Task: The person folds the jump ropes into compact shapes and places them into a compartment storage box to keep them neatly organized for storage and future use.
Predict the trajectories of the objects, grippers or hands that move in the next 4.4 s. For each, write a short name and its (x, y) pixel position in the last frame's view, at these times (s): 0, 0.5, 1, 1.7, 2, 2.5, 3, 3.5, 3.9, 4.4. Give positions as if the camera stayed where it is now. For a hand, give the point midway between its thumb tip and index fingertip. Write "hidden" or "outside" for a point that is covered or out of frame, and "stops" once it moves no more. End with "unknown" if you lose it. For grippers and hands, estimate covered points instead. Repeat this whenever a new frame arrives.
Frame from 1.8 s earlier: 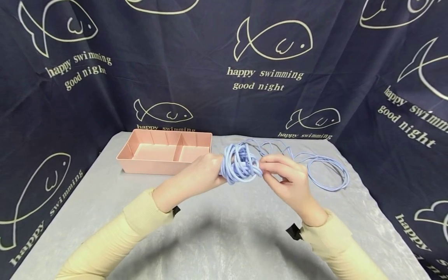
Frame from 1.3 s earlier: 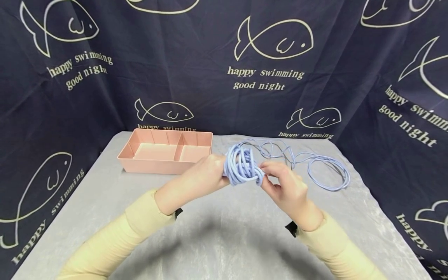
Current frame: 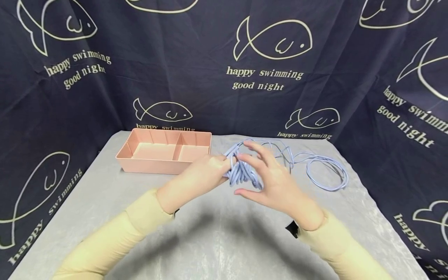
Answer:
light blue jump rope: (242, 173) (243, 178) (242, 181) (242, 175) (238, 180) (239, 179) (239, 177) (233, 173) (215, 157) (188, 141)
left hand: (236, 170) (238, 176) (242, 181) (238, 173) (238, 167) (237, 169) (236, 178) (226, 175) (208, 159) (182, 143)
right hand: (243, 174) (240, 179) (244, 181) (248, 176) (239, 184) (242, 180) (241, 180) (241, 179) (250, 159) (245, 147)

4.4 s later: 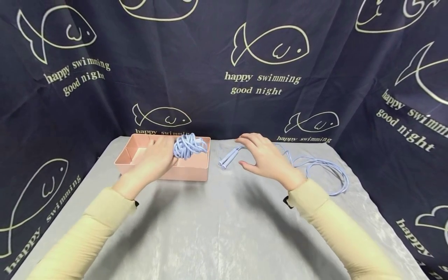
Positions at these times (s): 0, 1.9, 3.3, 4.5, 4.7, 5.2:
light blue jump rope: (186, 146) (161, 152) (159, 155) stops
light blue jump rope: (299, 162) (299, 162) (285, 159) (235, 167) (233, 167) (232, 170)
left hand: (180, 148) (152, 152) (196, 144) (234, 168) (227, 167) (224, 168)
right hand: (243, 151) (230, 161) (237, 149) (240, 168) (244, 168) (248, 170)

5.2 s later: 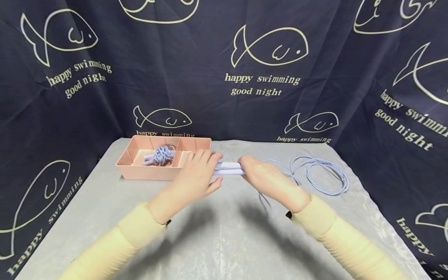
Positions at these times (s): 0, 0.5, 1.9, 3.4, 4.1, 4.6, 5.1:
left hand: (224, 168) (226, 165) (219, 155) (218, 159) (222, 147) (223, 153) (224, 152)
right hand: (248, 170) (236, 174) (253, 180) (261, 153) (245, 168) (244, 170) (241, 171)

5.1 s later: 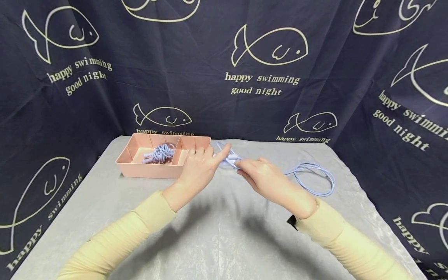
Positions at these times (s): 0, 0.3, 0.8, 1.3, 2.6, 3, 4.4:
light blue jump rope: (232, 159) (232, 160) (230, 166) (229, 167) (228, 153) (244, 167) (233, 155)
left hand: (223, 150) (225, 153) (221, 153) (221, 151) (217, 137) (234, 154) (222, 149)
right hand: (241, 169) (242, 169) (237, 180) (239, 189) (235, 207) (248, 161) (245, 169)

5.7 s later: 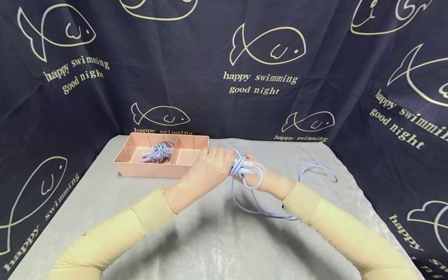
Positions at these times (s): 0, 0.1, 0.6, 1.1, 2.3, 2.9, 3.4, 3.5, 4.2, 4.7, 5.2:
light blue jump rope: (242, 168) (242, 169) (245, 177) (237, 162) (229, 142) (230, 145) (233, 154) (235, 156) (245, 166) (243, 167) (235, 145)
left hand: (230, 156) (231, 157) (236, 165) (227, 155) (219, 135) (221, 133) (227, 139) (228, 140) (237, 153) (234, 157) (225, 139)
right hand: (241, 161) (239, 162) (247, 133) (255, 127) (231, 172) (228, 188) (231, 175) (233, 170) (244, 140) (255, 120) (258, 128)

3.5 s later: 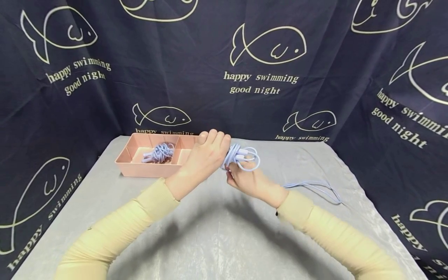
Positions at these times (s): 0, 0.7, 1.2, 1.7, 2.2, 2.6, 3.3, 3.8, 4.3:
light blue jump rope: (235, 156) (245, 166) (243, 167) (235, 145) (229, 125) (230, 119) (232, 119) (235, 127) (241, 147)
left hand: (229, 140) (238, 153) (235, 157) (225, 139) (217, 119) (219, 112) (220, 110) (225, 117) (234, 136)
right hand: (234, 170) (245, 140) (255, 120) (258, 128) (241, 147) (236, 151) (237, 151) (236, 147) (249, 127)

